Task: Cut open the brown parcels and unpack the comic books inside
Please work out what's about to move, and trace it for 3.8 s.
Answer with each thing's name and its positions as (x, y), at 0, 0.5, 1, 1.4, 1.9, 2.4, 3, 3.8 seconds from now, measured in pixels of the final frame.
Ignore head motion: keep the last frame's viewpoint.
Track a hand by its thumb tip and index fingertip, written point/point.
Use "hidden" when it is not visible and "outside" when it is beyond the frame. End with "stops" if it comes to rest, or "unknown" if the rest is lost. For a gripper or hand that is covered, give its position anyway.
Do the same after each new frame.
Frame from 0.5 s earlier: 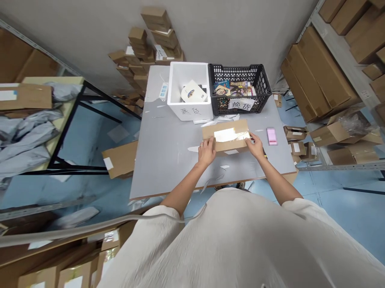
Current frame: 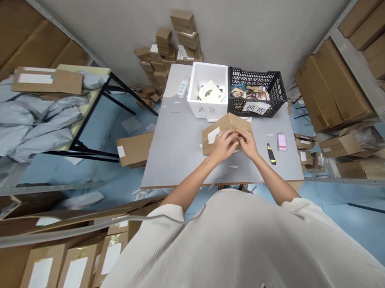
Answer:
brown cardboard parcel with white labels: (226, 133) (212, 134) (227, 131) (250, 132) (244, 130) (227, 128) (217, 133) (238, 136)
left hand: (235, 142)/(236, 135) (201, 139)/(203, 132) (215, 133)/(217, 129) (239, 137)/(242, 134) (253, 140)/(251, 133) (225, 134)/(227, 128) (199, 143)/(200, 134) (220, 145)/(221, 138)
right hand: (238, 135)/(233, 131) (224, 140)/(227, 130) (240, 137)/(241, 128) (263, 138)/(263, 128) (260, 132)/(261, 125) (240, 139)/(240, 135) (233, 143)/(234, 135) (254, 144)/(254, 138)

